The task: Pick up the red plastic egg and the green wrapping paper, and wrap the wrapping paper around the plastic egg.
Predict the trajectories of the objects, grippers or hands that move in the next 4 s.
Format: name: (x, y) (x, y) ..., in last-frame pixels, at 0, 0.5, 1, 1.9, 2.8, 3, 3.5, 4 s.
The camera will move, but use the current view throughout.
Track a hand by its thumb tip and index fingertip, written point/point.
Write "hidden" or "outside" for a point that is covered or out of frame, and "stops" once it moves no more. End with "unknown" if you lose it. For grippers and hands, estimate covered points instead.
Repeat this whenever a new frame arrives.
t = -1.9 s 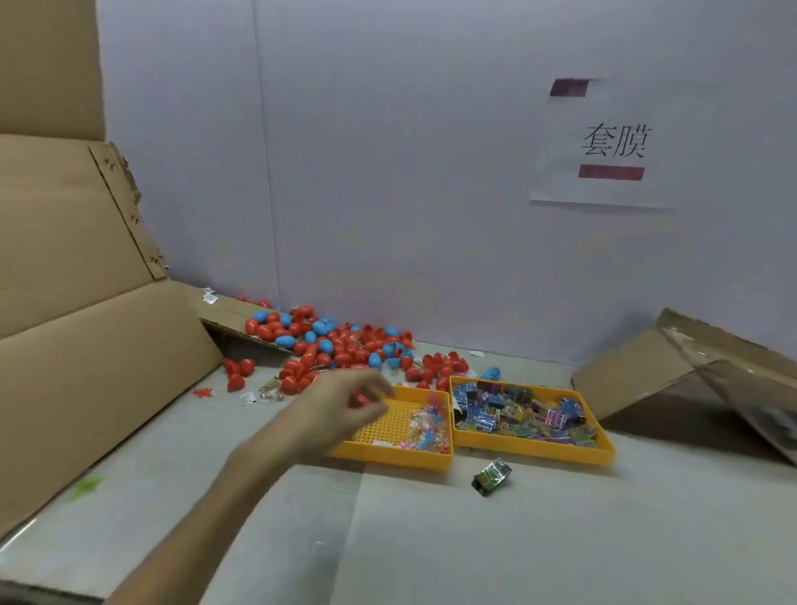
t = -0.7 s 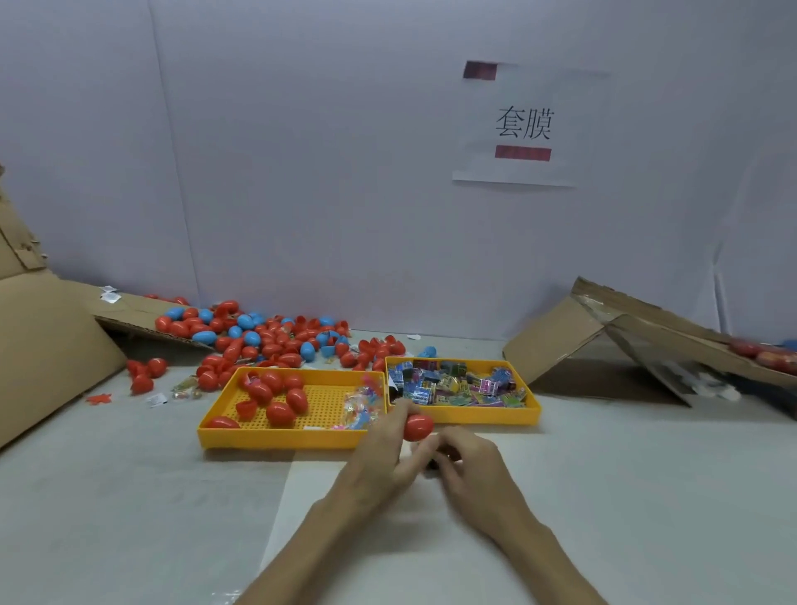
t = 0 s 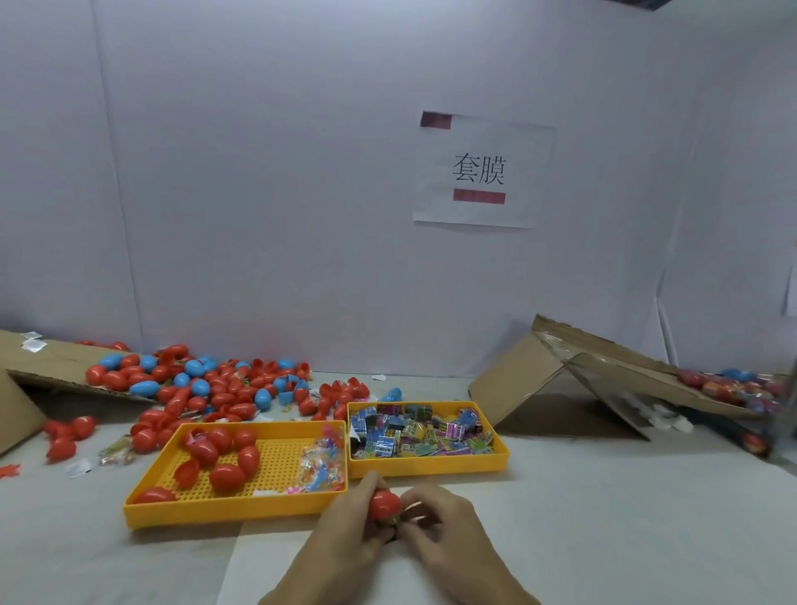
red plastic egg: (385, 505) (381, 506) (383, 504) (364, 487) (383, 499) (380, 498) (387, 493) (393, 496)
green wrapping paper: hidden hidden (422, 500) (406, 509) (406, 511) (408, 506) (410, 497) (414, 494)
left hand: (393, 529)/(391, 500) (393, 533)/(388, 507) (409, 535)/(392, 506) (404, 506)/(387, 496) (403, 520)/(394, 501) (408, 504)/(393, 497) (400, 490)/(407, 478) (398, 496)/(413, 475)
right hand: (406, 527)/(391, 511) (409, 535)/(397, 533) (428, 494)/(431, 488) (405, 512)/(405, 518) (408, 508)/(405, 507) (413, 504)/(409, 504) (415, 496)/(414, 492) (418, 489)/(415, 487)

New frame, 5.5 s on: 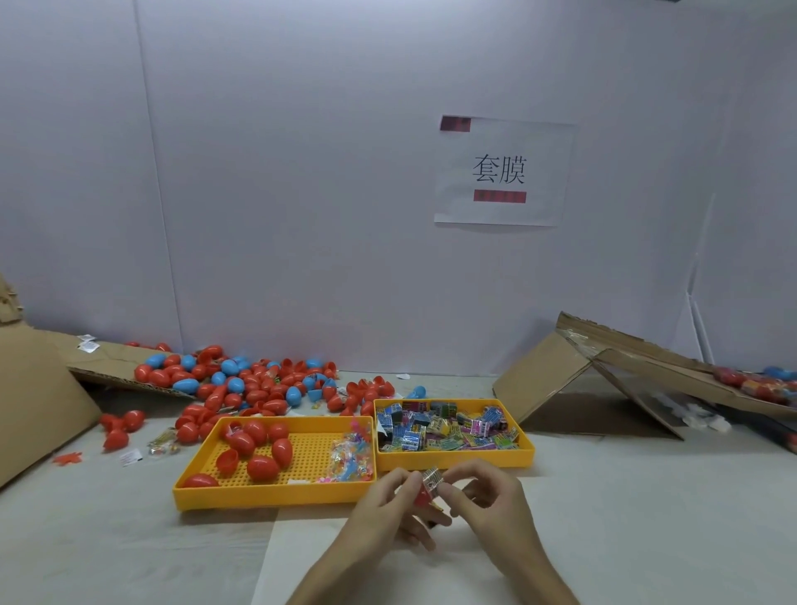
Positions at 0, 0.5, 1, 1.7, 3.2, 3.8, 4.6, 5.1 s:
left hand: (426, 469)/(428, 495) (420, 471)/(434, 480) (434, 493)/(442, 479) (429, 480)/(431, 478) (426, 493)/(431, 468) (426, 488)/(435, 472) (428, 494)/(433, 470) (420, 503)/(428, 493)
right hand: (435, 489)/(441, 480) (431, 496)/(439, 497) (437, 489)/(441, 491) (445, 491)/(443, 486) (442, 484)/(439, 487) (442, 486)/(439, 478) (444, 489)/(441, 481) (439, 493)/(436, 484)

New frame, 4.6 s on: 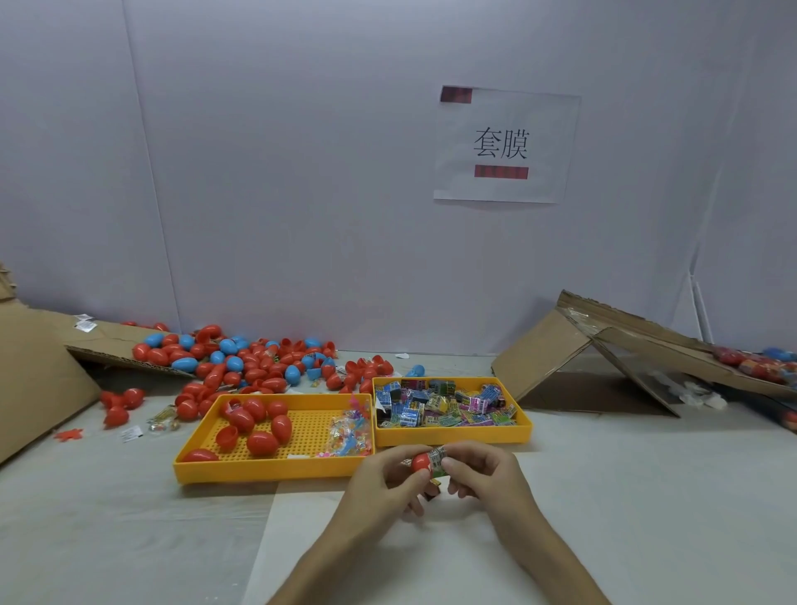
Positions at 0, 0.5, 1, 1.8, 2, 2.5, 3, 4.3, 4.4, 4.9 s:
green wrapping paper: (437, 462) (433, 468) (434, 462) (436, 459) (437, 459) (434, 464) (423, 437) stops
left hand: (426, 468)/(431, 445) (418, 476)/(426, 466) (420, 469)/(429, 456) (431, 475)/(432, 455) (433, 474)/(435, 449) (433, 475)/(426, 462) (426, 460)/(412, 449) (430, 453)/(422, 462) (431, 450)/(420, 462) (423, 445)/(427, 464)
right hand: (442, 463)/(439, 455) (436, 467)/(434, 458) (438, 463)/(435, 453) (441, 461)/(434, 459) (444, 460)/(435, 459) (438, 463)/(436, 456) (418, 476)/(426, 445) (429, 478)/(433, 448) stops

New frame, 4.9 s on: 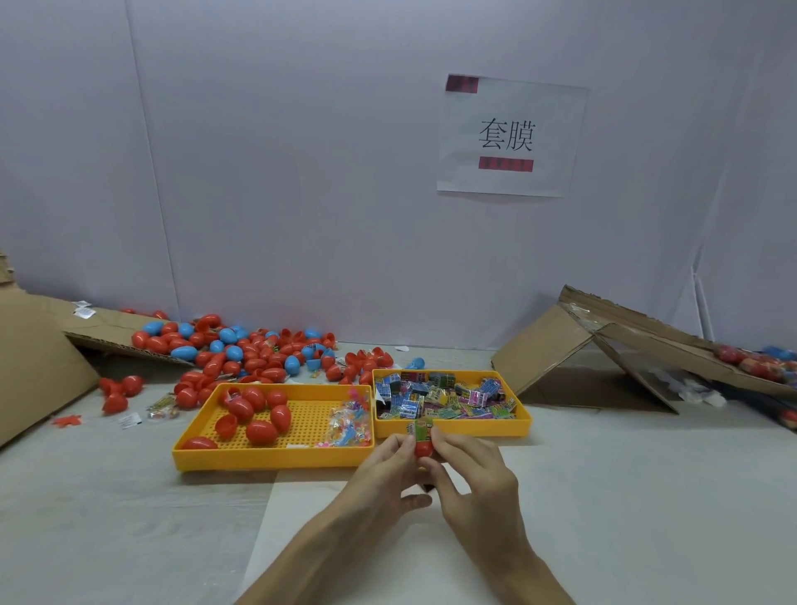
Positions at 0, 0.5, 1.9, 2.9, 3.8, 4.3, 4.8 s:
red plastic egg: (423, 447) (420, 445) (422, 445) (420, 454) (427, 466) stops
green wrapping paper: (421, 430) (418, 429) (422, 447) (425, 452) (431, 461) stops
left hand: (423, 437)/(426, 455) (421, 423)/(449, 450) (416, 444)/(421, 426) (425, 470)/(423, 430) (428, 479)/(426, 452) (426, 483)/(419, 439) (424, 488)/(426, 443)
right hand: (426, 468)/(431, 435) (424, 464)/(428, 429) (432, 451)/(428, 432) (435, 458)/(432, 463) (444, 457)/(438, 468) (434, 446)/(428, 449) (438, 445)/(441, 461)

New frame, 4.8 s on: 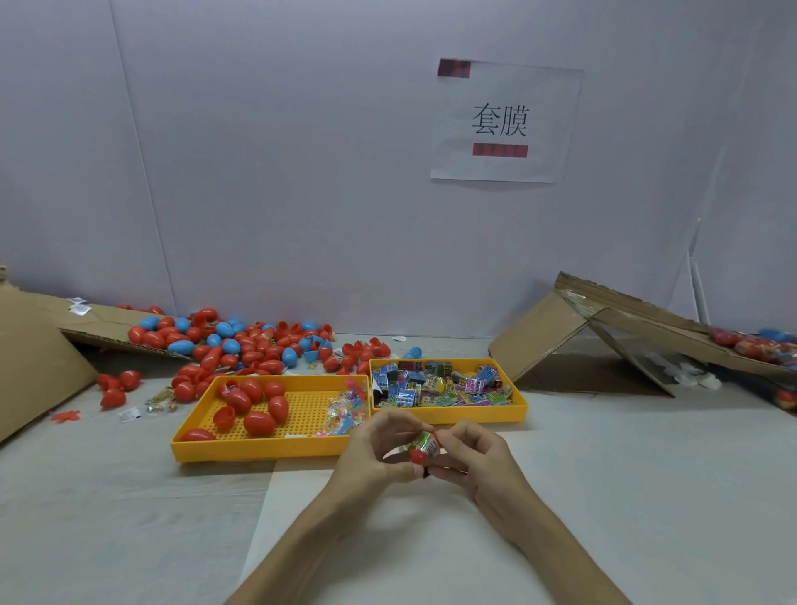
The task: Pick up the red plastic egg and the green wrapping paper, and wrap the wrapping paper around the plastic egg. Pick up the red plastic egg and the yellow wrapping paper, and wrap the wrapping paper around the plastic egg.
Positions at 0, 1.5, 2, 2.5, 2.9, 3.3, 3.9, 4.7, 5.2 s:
red plastic egg: (423, 449) (458, 410) (553, 274) hidden hidden hidden hidden hidden hidden
green wrapping paper: (426, 444) (460, 410) (555, 270) hidden hidden hidden hidden hidden hidden
stack of colorful wrappers: hidden (423, 462) (425, 466) (408, 457) (400, 459) (407, 461) stops
yellow wrapping paper: hidden hidden hidden (420, 459) (417, 459) (423, 458) (446, 415) (438, 427) (418, 452)
red plastic egg: (259, 424) (259, 424) (259, 424) (259, 424) (259, 424) (259, 424) (259, 424) (372, 419) (386, 439)
left hand: (421, 473)/(422, 429) (409, 464)/(435, 441) (427, 469)/(442, 451) (416, 467)/(426, 433) (417, 467)/(419, 431) (417, 468)/(418, 433) (381, 414)/(383, 418) (388, 403)/(395, 421) (410, 453)/(401, 437)
right hand: (434, 432)/(437, 447) (469, 413)/(459, 418) (547, 284)/(534, 281) (417, 428)/(433, 452) (420, 450)/(427, 461) (427, 444)/(433, 456) (455, 407)/(459, 415) (437, 421)/(438, 420) (417, 453)/(422, 447)

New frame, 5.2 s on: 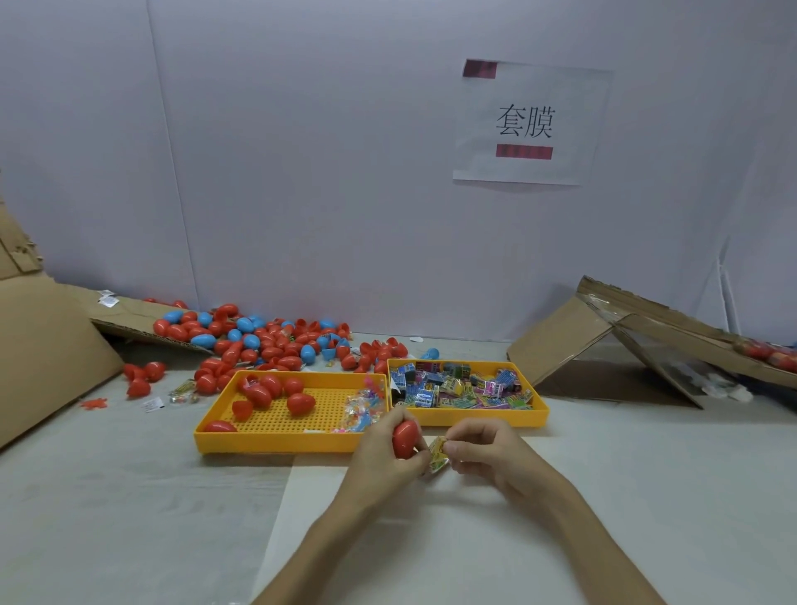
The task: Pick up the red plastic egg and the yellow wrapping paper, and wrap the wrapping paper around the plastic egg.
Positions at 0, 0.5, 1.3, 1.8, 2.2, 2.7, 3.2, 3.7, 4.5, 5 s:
yellow wrapping paper: (437, 453) (434, 449) (427, 440) (429, 439) (432, 445) (428, 446) (435, 453) (449, 460) (422, 430) (438, 426)
red plastic egg: (406, 438) (407, 441) (394, 435) (398, 441) (401, 435) (394, 434) (401, 433) (411, 439) (388, 423) (393, 426)
left hand: (429, 454)/(421, 437) (436, 459)/(420, 442) (434, 450)/(425, 439) (436, 453)/(422, 446) (429, 445)/(419, 435) (425, 446)/(415, 437) (431, 457)/(426, 438) (454, 464)/(435, 450) (418, 432)/(409, 424) (425, 429)/(413, 423)
right hand: (437, 454)/(442, 448) (436, 444)/(438, 432) (438, 449)/(432, 430) (434, 444)/(436, 437) (437, 443)/(433, 440) (433, 448)/(430, 446) (443, 453)/(441, 450) (451, 453)/(445, 452) (437, 438)/(432, 432) (439, 430)/(441, 430)

